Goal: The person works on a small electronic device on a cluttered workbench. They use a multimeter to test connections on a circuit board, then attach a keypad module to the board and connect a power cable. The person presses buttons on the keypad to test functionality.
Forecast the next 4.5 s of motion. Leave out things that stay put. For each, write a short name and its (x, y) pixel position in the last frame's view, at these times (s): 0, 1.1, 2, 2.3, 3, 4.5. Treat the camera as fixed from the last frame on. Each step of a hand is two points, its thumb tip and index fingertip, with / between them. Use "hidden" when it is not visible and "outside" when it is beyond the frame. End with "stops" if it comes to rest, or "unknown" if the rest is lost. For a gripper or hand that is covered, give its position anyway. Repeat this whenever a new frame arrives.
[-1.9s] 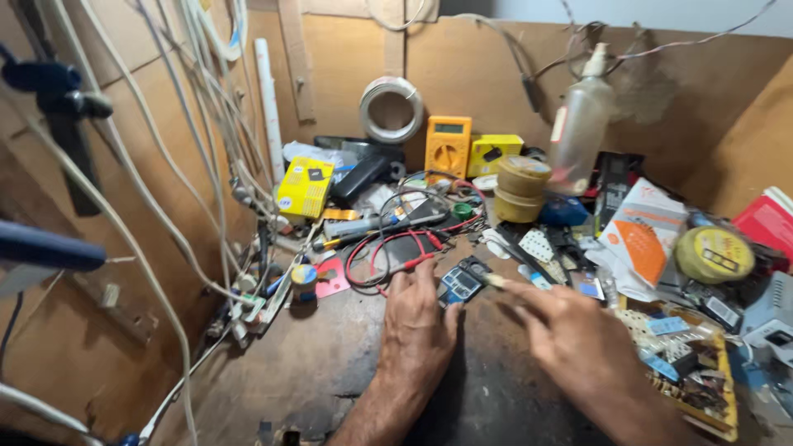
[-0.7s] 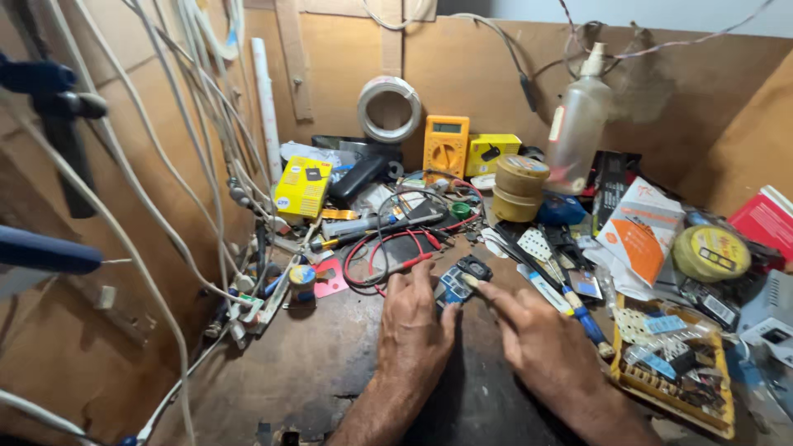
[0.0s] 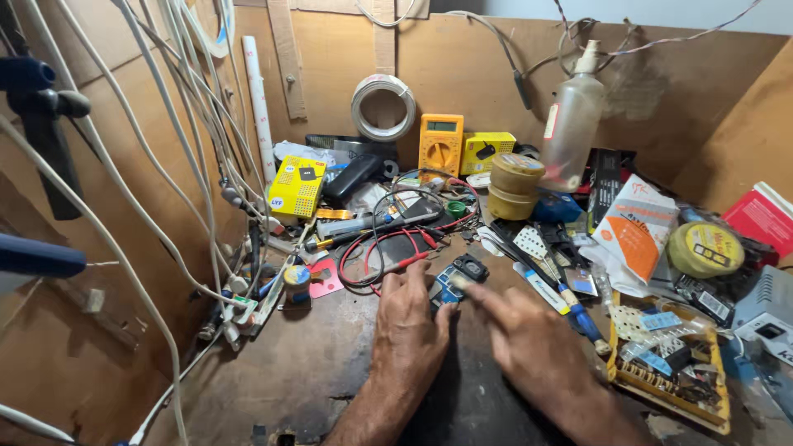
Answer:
toothbrush: (470, 287) (465, 291) (463, 284) (499, 275) (488, 276) (473, 278)
right hand: (487, 319)/(460, 279) (481, 318)/(461, 281) (480, 310)/(461, 276) (508, 304)/(499, 282) (508, 310)/(489, 282) (483, 303)/(469, 271)

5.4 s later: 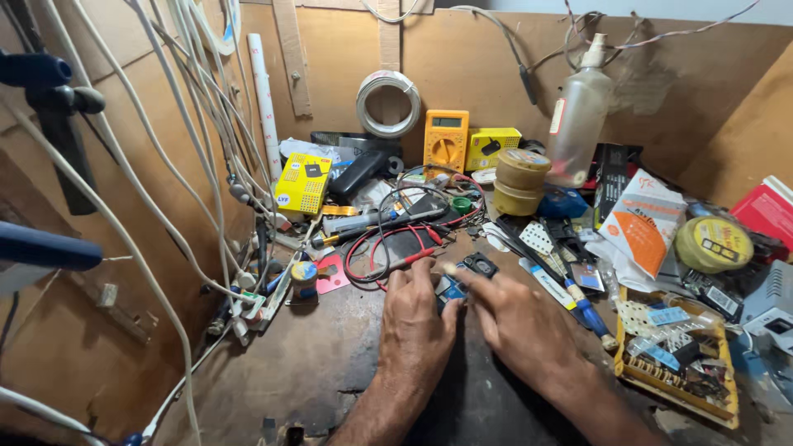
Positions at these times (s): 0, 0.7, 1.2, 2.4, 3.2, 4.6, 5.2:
toothbrush: (460, 274) (473, 267) (472, 284) (481, 301) (490, 289) (475, 268) (467, 266)
right hand: (473, 301)/(450, 261) (480, 288)/(471, 261) (483, 312)/(469, 281) (497, 326)/(474, 292) (506, 321)/(486, 285) (496, 300)/(469, 260) (481, 291)/(463, 256)

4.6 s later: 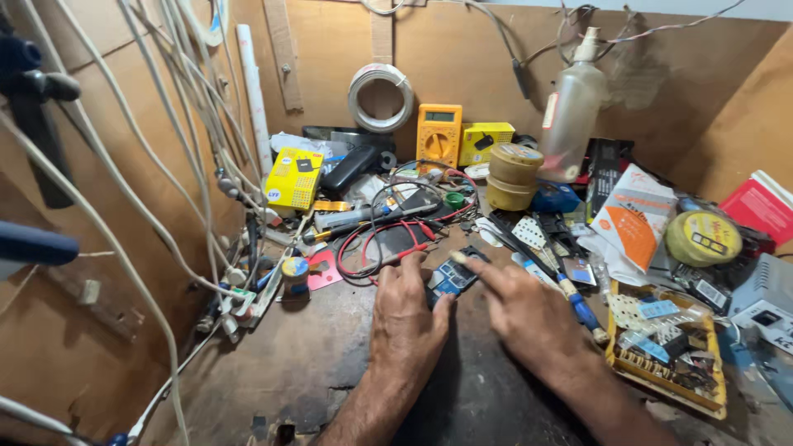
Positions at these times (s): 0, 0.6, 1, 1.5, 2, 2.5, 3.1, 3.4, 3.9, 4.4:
toothbrush: (468, 263) (460, 260) (459, 258) (451, 262) (470, 266) (468, 291) (470, 289) (473, 266) (469, 260) (467, 266)
right hand: (489, 294)/(462, 254) (474, 285)/(457, 251) (471, 282)/(448, 241) (463, 286)/(448, 260) (485, 295)/(468, 259) (488, 319)/(463, 282) (490, 316)/(465, 281) (487, 293)/(469, 259) (480, 286)/(465, 254) (483, 294)/(466, 260)

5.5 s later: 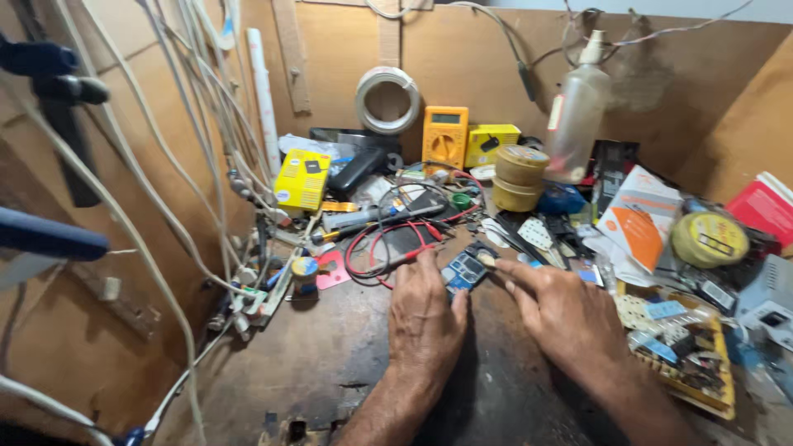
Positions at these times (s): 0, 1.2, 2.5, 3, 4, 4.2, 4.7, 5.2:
toothbrush: (498, 266) (472, 272) (457, 267) (488, 269) (481, 288) (483, 290) (481, 284) (474, 266)
right hand: (508, 289)/(497, 265) (488, 298)/(470, 266) (469, 291)/(452, 263) (497, 293)/(486, 268) (502, 313)/(478, 281) (501, 314)/(481, 282) (496, 309)/(480, 280) (483, 292)/(469, 262)

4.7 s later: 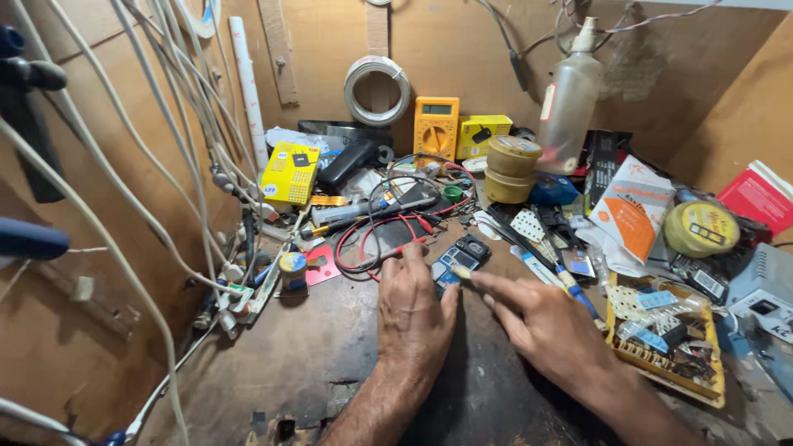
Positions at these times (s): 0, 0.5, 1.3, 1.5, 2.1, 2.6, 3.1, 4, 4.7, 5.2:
toothbrush: (473, 278) (466, 259) (464, 254) (505, 271) (469, 281) (500, 275) (470, 269) (449, 265) (467, 270) (477, 265)
right hand: (489, 302)/(473, 273) (476, 285)/(461, 255) (474, 275)/(463, 249) (514, 297)/(507, 278) (484, 305)/(468, 274) (508, 298)/(503, 276) (478, 293)/(471, 269) (467, 290)/(451, 259) (482, 295)/(463, 265) (493, 295)/(474, 264)

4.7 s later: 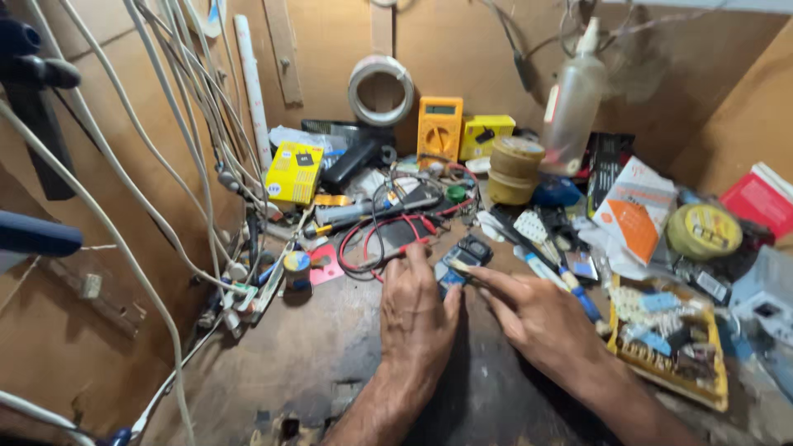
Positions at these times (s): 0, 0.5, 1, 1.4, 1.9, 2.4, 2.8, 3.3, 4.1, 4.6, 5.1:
blue phone circuit board: (460, 261) (459, 262) (458, 262) (458, 261) (461, 261) (459, 261) (459, 263) (460, 260) (460, 254) (445, 232) (450, 243)
toothbrush: (470, 271) (479, 266) (473, 264) (493, 258) (489, 252) (472, 259) (474, 260) (492, 273) (521, 292) (508, 303) (517, 267)
left hand: (453, 289)/(420, 248) (453, 288)/(425, 247) (455, 290)/(426, 250) (454, 290)/(426, 253) (456, 287)/(428, 249) (456, 291)/(426, 249) (456, 289)/(425, 249) (453, 286)/(422, 250) (438, 265)/(428, 257) (441, 240)/(443, 227) (449, 255)/(446, 238)
right hand: (484, 296)/(466, 266) (495, 296)/(476, 265) (486, 290)/(476, 261) (497, 279)/(487, 264) (501, 277)/(492, 259) (485, 281)/(466, 258) (487, 287)/(467, 256) (500, 297)/(494, 278) (514, 309)/(525, 275) (505, 317)/(508, 286) (519, 284)/(524, 267)

